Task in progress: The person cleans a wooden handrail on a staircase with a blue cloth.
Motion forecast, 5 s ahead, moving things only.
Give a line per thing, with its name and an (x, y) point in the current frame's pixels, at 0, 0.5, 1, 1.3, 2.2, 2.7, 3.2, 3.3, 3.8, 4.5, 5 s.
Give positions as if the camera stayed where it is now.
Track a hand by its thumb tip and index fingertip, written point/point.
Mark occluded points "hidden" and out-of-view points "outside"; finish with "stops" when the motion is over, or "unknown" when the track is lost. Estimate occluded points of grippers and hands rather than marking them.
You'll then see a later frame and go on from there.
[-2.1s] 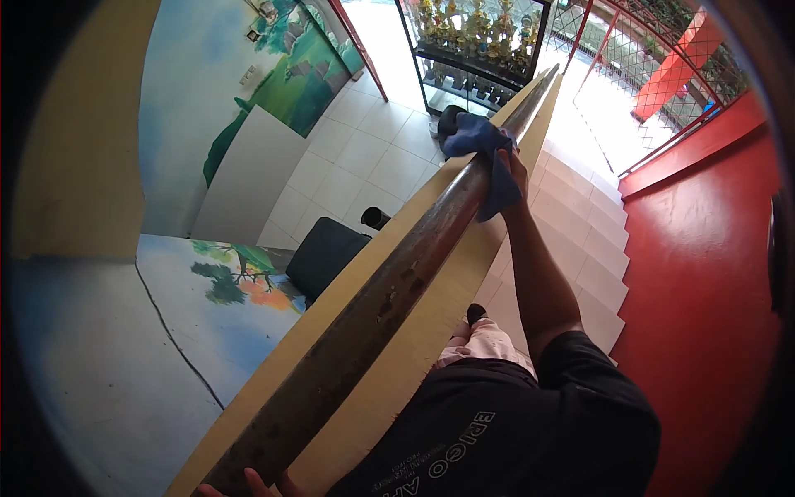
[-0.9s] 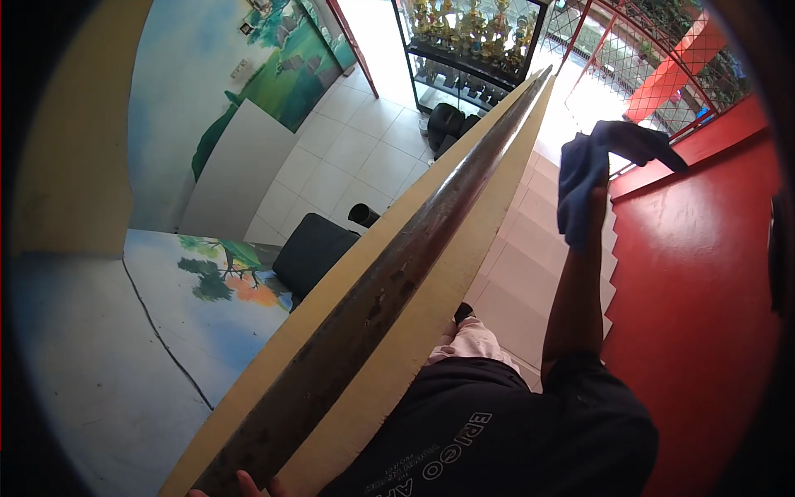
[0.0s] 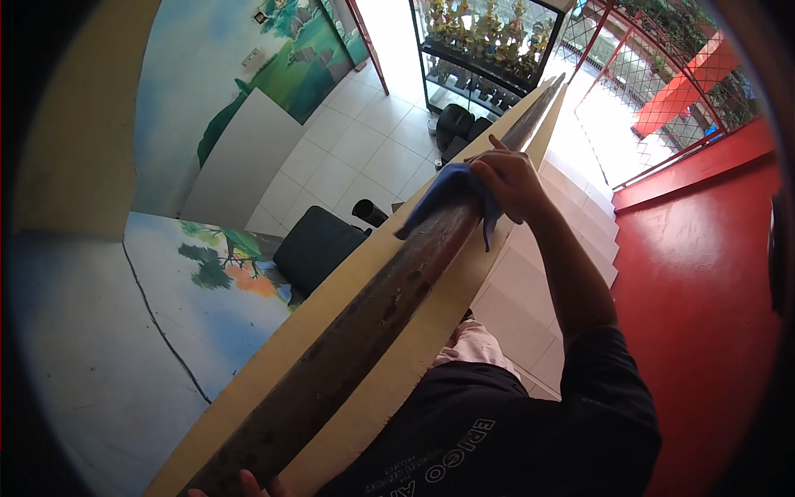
blue cloth: (455, 189) (500, 145) (463, 191) (463, 191) (550, 228) (553, 240) (549, 175) (518, 175) (498, 193) (517, 144) (502, 174)
right hand: (472, 164)/(470, 168) (519, 131)/(517, 144) (481, 209)/(485, 184) (479, 207)/(485, 184) (579, 196)/(558, 175) (592, 203)/(572, 211) (530, 185)/(529, 171) (522, 172)/(518, 162) (533, 163)/(498, 152) (521, 162)/(502, 160) (494, 198)/(483, 194)

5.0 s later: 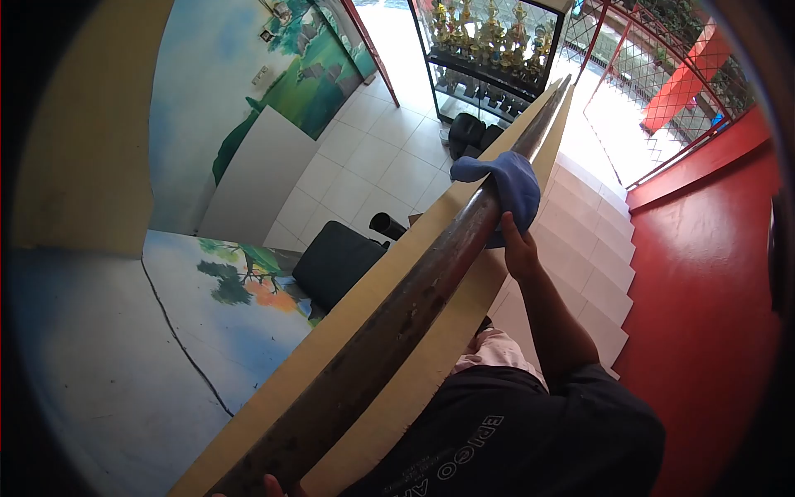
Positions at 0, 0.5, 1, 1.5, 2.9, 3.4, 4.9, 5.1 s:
blue cloth: (512, 185) (511, 188) (475, 255) (451, 262) (480, 241) (484, 246) (511, 466) (512, 460)
left hand: (294, 480)/(260, 466) (297, 481)/(263, 467) (299, 479)/(263, 466) (300, 482)/(266, 469) (296, 480)/(266, 467) (305, 485)/(247, 467) (464, 448)/(481, 430) (469, 442)/(485, 425)
right hand: (505, 210)/(494, 206) (505, 210)/(493, 203) (450, 334)/(453, 294) (440, 343)/(437, 301) (516, 267)/(481, 243) (507, 261)/(483, 241) (575, 467)/(576, 432) (570, 467)/(568, 433)

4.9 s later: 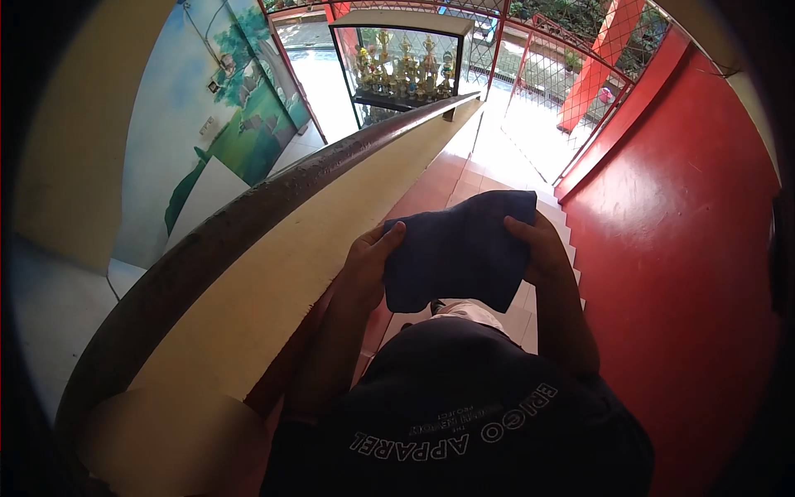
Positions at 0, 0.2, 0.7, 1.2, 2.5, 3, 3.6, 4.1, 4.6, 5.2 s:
blue cloth: (456, 253) (456, 253) (456, 266) (459, 260) (468, 249) (452, 247) (465, 241) (449, 276) (447, 260) (435, 202)
left hand: (401, 226)/(414, 226) (405, 227)/(418, 230) (407, 225)/(409, 206) (386, 231)/(398, 221) (389, 225)/(398, 212) (395, 221)/(385, 198) (400, 223)/(393, 199) (442, 280)/(445, 230) (422, 242)/(427, 244) (408, 246)/(387, 210)
right hand: (508, 218)/(494, 204) (506, 225)/(489, 211) (525, 223)/(517, 210) (521, 232)/(511, 221) (539, 221)/(532, 213) (523, 226)/(501, 224) (539, 226)/(533, 217) (458, 259)/(452, 249) (512, 261)/(483, 250) (463, 182)/(437, 188)

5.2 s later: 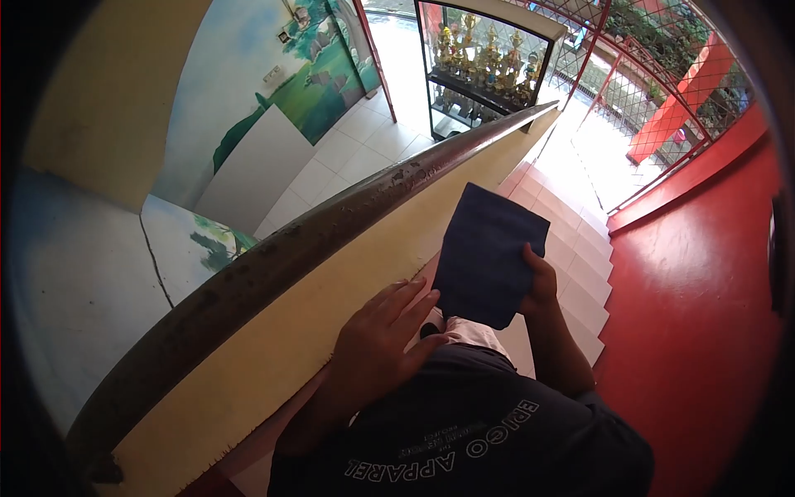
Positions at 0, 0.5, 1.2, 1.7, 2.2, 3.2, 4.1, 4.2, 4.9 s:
blue cloth: (489, 255) (417, 185) (480, 166) (422, 156) (410, 143) (453, 163) (468, 149) (468, 149) (431, 153)
left hand: (444, 334)/(432, 289) (354, 277)/(310, 221) (355, 279)/(310, 231) (361, 273)/(320, 226) (368, 276)/(314, 224) (361, 259)/(313, 219) (328, 255)/(304, 229) stops
right hand: (526, 245)/(495, 237) (423, 226)/(407, 188) (491, 166)/(489, 148) (432, 197)/(419, 167) (431, 150)/(404, 142) (445, 199)/(446, 171) (465, 170)/(467, 147) (467, 166)/(467, 145) (439, 193)/(421, 158)

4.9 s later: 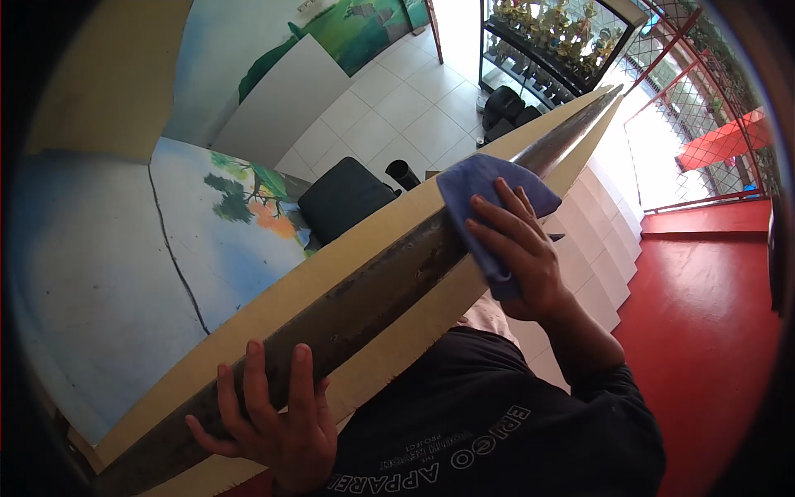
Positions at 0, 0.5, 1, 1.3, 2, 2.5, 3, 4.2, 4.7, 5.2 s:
blue cloth: (487, 209) (538, 225) (535, 198) (473, 212) (601, 156) (522, 145) (622, 170) (567, 127) (529, 135) (585, 140)
right hand: (484, 271)/(471, 222) (560, 249)/(539, 210) (570, 181)/(536, 160) (484, 282)/(476, 210) (658, 158)/(619, 132) (526, 167)/(514, 154) (656, 179)/(635, 149) (574, 135)/(564, 127) (546, 136)/(538, 134) (580, 170)/(585, 156)

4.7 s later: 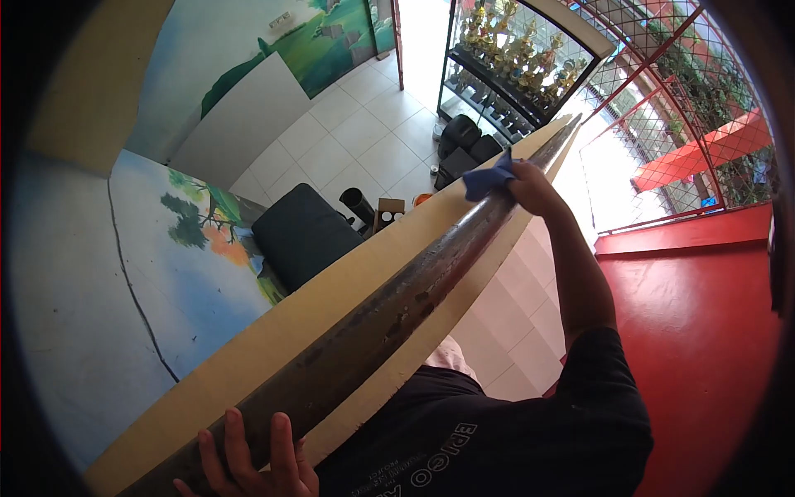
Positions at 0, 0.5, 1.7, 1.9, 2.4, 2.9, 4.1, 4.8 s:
blue cloth: (491, 179) (546, 184) (547, 208) (476, 185) (465, 185) (468, 280) (340, 377) (439, 442)
left hand: (299, 437)/(276, 411) (300, 435)/(275, 410) (304, 436)/(275, 408) (305, 436)/(276, 409) (295, 445)/(265, 412) (326, 453)/(276, 428) outside/(306, 478) outside/(308, 476)
right hand: (507, 180)/(500, 177) (540, 213)/(545, 198) (571, 206)/(556, 188) (517, 202)/(500, 183) (513, 208)/(493, 191) (506, 259)/(480, 238) (355, 405)/(334, 375) (517, 460)/(465, 427)

